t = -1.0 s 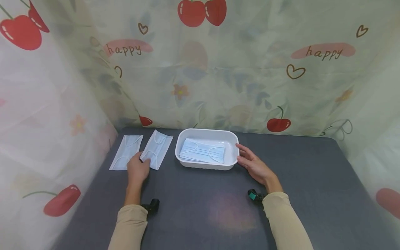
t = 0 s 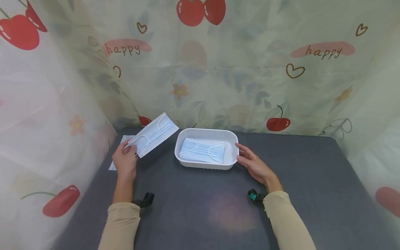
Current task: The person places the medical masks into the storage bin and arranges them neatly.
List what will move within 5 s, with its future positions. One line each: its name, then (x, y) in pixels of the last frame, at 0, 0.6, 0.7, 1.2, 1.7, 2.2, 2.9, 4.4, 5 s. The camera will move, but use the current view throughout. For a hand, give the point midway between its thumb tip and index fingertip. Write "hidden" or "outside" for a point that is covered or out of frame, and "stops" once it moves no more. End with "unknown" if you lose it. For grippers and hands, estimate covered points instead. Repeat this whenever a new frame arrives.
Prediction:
light blue medical mask: (152, 135) (171, 130) (174, 131) (180, 128) (193, 135) (201, 144) (204, 147) (202, 151) (202, 151)
left hand: (136, 141) (152, 132) (154, 132) (161, 129) (175, 129) (185, 131) (189, 135) (174, 139) (162, 142)

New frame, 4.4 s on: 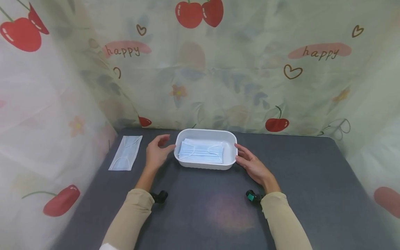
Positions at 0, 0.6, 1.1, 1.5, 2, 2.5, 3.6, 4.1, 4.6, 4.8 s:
light blue medical mask: (126, 153) (126, 153) (126, 153) (126, 153) (126, 153) (127, 151) (130, 152) (132, 151) (134, 148) (135, 147)
left hand: (174, 140) (161, 143) (151, 144) (147, 149) (138, 153) (131, 156) (126, 161) (127, 162) (127, 153) (129, 152)

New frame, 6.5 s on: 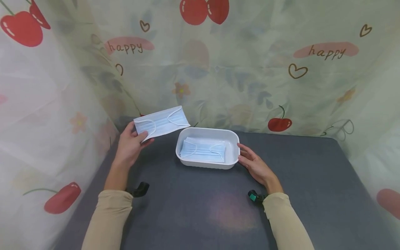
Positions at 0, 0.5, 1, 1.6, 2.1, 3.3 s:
light blue medical mask: (161, 123) (178, 125) (189, 130) (202, 140) (206, 146) (204, 149)
left hand: (149, 126) (165, 125) (176, 126) (190, 132) (193, 138) (187, 136)

